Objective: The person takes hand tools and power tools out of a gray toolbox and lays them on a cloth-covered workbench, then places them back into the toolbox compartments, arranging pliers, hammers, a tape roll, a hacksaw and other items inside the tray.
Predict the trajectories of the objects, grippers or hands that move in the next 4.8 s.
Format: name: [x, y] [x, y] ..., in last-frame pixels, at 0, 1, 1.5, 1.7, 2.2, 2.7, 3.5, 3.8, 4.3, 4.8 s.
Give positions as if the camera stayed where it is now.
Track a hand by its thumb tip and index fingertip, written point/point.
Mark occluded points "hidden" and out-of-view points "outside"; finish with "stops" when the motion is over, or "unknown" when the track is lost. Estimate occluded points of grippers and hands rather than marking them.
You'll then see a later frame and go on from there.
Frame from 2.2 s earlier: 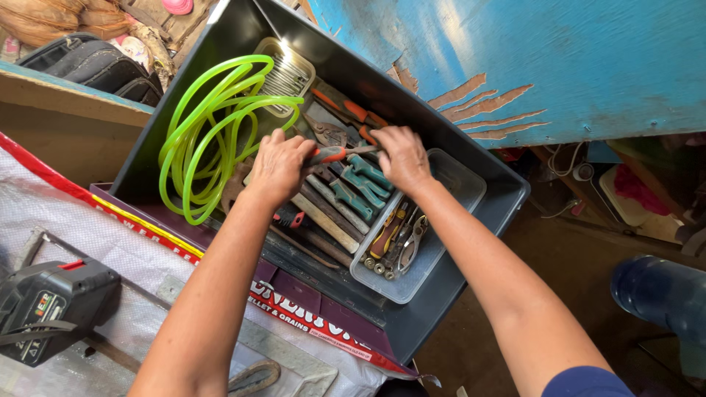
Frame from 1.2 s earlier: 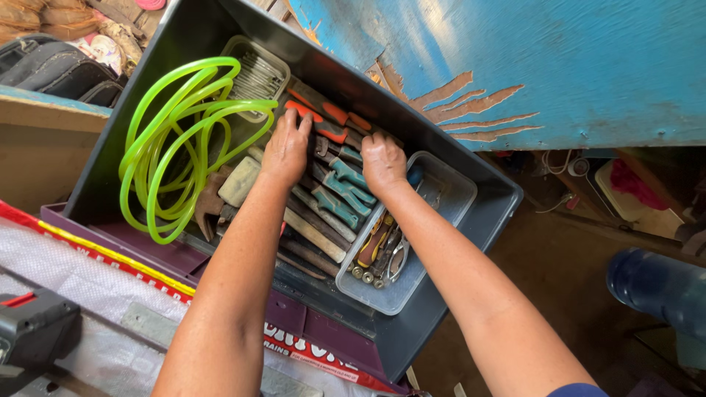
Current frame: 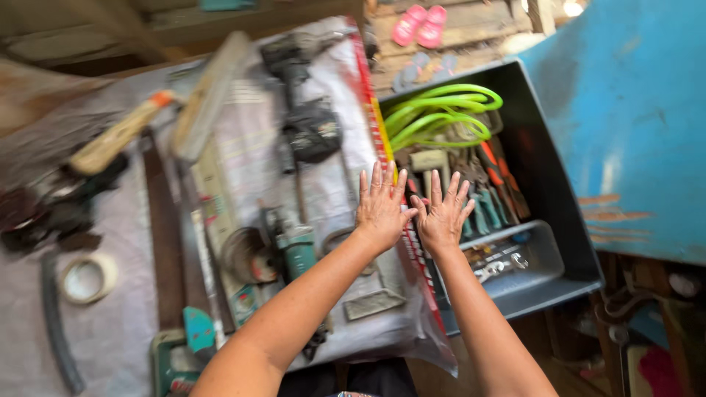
thin white hacksaw blade: [207, 276] [207, 276] [207, 276] [207, 276] [207, 276] [191, 302] [209, 289] [202, 271] stops
left hand: [416, 212]/[403, 170] [217, 289]/[175, 257] [144, 301]/[111, 276] [148, 303]/[117, 279] [168, 315]/[154, 300] [204, 322]/[190, 311] [217, 312]/[206, 306] [210, 292]/[193, 278] [261, 265]/[229, 251] [258, 267]/[236, 252]
right hand: [413, 199]/[436, 172] [239, 267]/[245, 227] [187, 291]/[183, 252] [183, 304]/[173, 265] [196, 339]/[212, 326] [215, 338]/[233, 327] [221, 322]/[232, 315] [234, 311]/[239, 297] [248, 309]/[257, 278] [246, 312]/[253, 281]

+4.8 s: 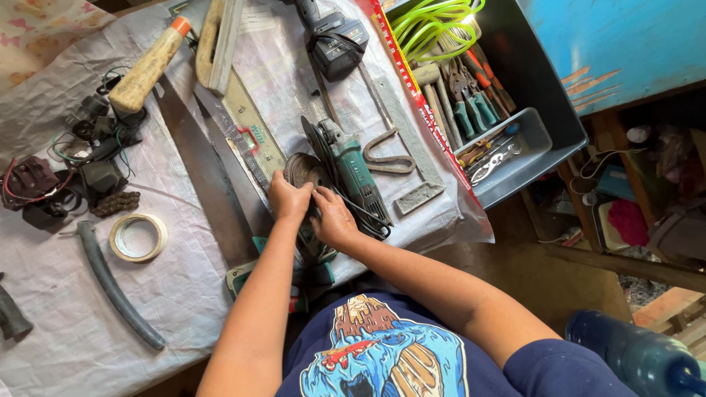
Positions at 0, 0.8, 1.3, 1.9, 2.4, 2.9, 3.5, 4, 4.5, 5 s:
stack of round grinding discs: [306, 176] [306, 183] [368, 164] [444, 146] [444, 125] [403, 110] [391, 111] [400, 115] hidden hidden
left hand: [311, 183]/[284, 173] [305, 191]/[301, 175] [375, 167]/[357, 138] [439, 153]/[425, 122] [431, 163]/[426, 144] [437, 162]/[435, 151] [436, 160]/[434, 149] [436, 163]/[433, 153] [437, 153]/[427, 128] [437, 148]/[419, 109]
right hand: [314, 220]/[314, 190] [319, 165]/[312, 165] [386, 157]/[382, 143] [465, 137]/[465, 125] [453, 121]/[460, 109] [410, 112]/[415, 103] [404, 115]/[400, 105] [410, 128]/[413, 106] [430, 121]/[439, 103] [436, 115]/[453, 86]

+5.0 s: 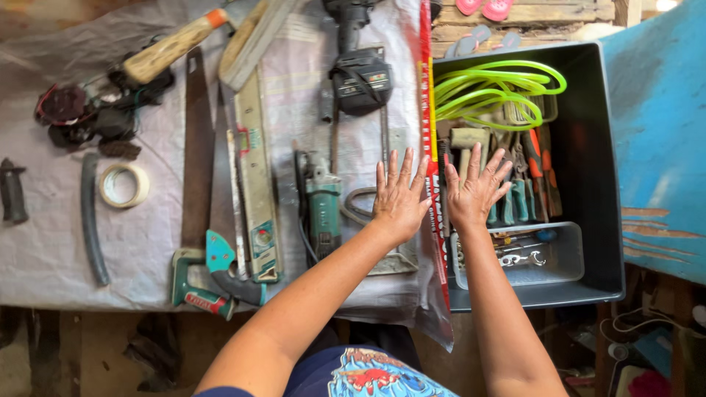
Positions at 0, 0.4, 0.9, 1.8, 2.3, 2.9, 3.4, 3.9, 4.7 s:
short gray rubber hose: [90, 221] [90, 221] [90, 221] [90, 221] [90, 221] [90, 221] [100, 213] [116, 210] [321, 141]
left hand: [432, 202]/[426, 155] [376, 207]/[357, 161] [289, 211]/[257, 171] [195, 191]/[155, 156] [186, 188]/[147, 150] [181, 186]/[143, 155] [101, 180]/[94, 176] [120, 216]/[101, 203] [324, 152]/[315, 134]
right hand: [448, 168]/[477, 144] [385, 180]/[410, 148] [294, 193]/[310, 155] [184, 192]/[189, 152] [180, 189]/[185, 150] [190, 190]/[191, 151] [208, 194]/[207, 154] [228, 195]/[230, 154] [318, 148]/[326, 144]

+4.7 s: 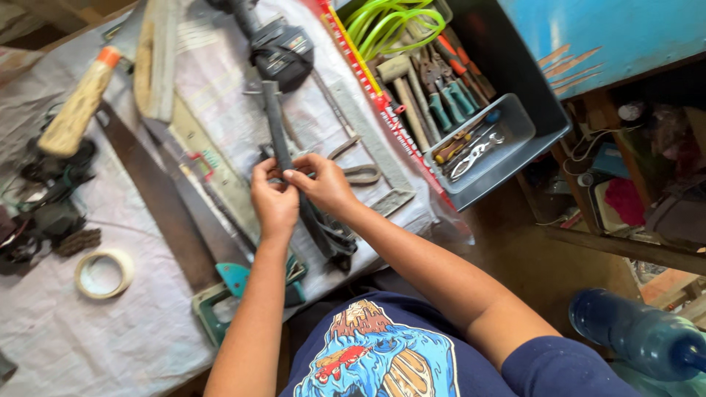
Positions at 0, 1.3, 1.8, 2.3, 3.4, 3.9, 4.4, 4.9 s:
short gray rubber hose: [286, 165] [426, 86] [420, 78] [412, 81] [411, 112] stops
left hand: [293, 173]/[277, 162] [391, 154]/[382, 140] [394, 151]/[385, 137] [392, 150]/[384, 138] [370, 153]/[355, 134] [343, 152]/[304, 127] [277, 205]/[227, 186] [216, 245]/[160, 236]
right hand: [287, 173]/[291, 166] [415, 97]/[426, 87] [412, 90]/[423, 80] [408, 100]/[419, 84] [404, 95]/[423, 71] [363, 104]/[376, 64] [300, 173]/[301, 130] [240, 219]/[231, 177]

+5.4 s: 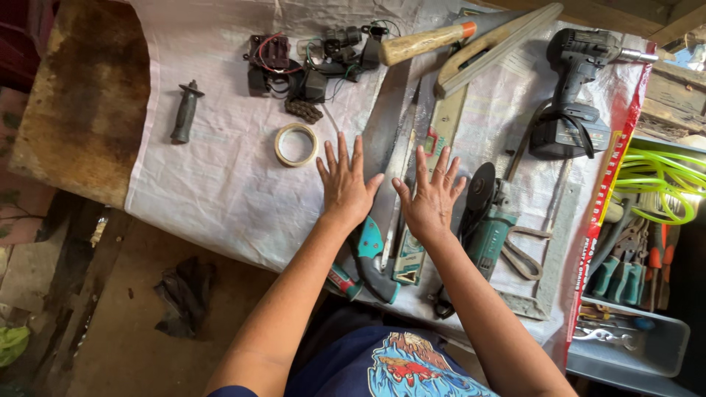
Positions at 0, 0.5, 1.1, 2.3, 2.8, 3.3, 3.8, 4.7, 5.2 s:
folded rusty roller chain: [303, 110] [303, 110] [291, 112] [328, 130] [380, 164] [469, 211] [568, 287] [604, 315] [622, 332]
left hand: [381, 176]/[356, 136] [324, 151]/[296, 116] [302, 119]/[270, 96] [327, 140]/[327, 118] [379, 171]/[399, 143] [478, 210]/[513, 196] [557, 297]/[608, 273] [603, 317]/[622, 305] [577, 315]/[587, 306]
right hand: [395, 183]/[420, 148] [361, 180]/[386, 143] [364, 202]/[394, 171] [357, 188]/[385, 144] [381, 175]/[399, 146] [471, 222]/[484, 206] [564, 301]/[609, 289] [604, 321]/[634, 323] [610, 326]/[636, 337]

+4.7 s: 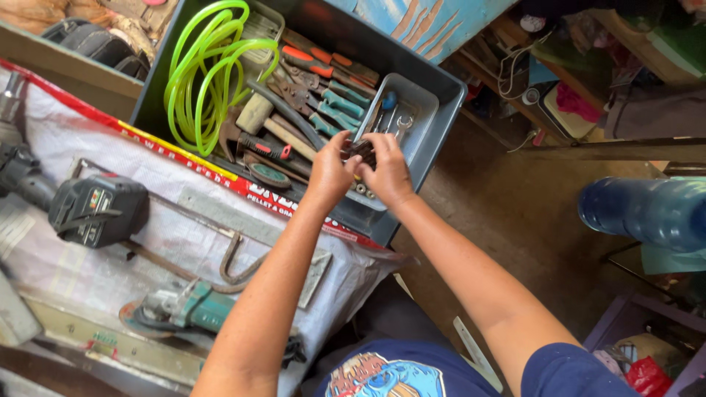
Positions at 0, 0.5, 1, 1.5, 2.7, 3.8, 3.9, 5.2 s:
folded rusty roller chain: [360, 152] [411, 93] [408, 96] [417, 97] [408, 98] [401, 116] stops
left hand: [359, 158]/[351, 131] [362, 169]/[358, 151] [356, 180]/[350, 167] [353, 184]/[347, 172] [351, 185]/[345, 174] [332, 180]/[300, 146] [319, 181]/[283, 149] outside
right hand: [360, 165]/[365, 137] [402, 105]/[416, 87] [406, 105]/[412, 90] [410, 99]/[410, 91] [390, 101]/[396, 93] [340, 136]/[357, 107] [324, 139]/[340, 106] [145, 382]/[117, 346]

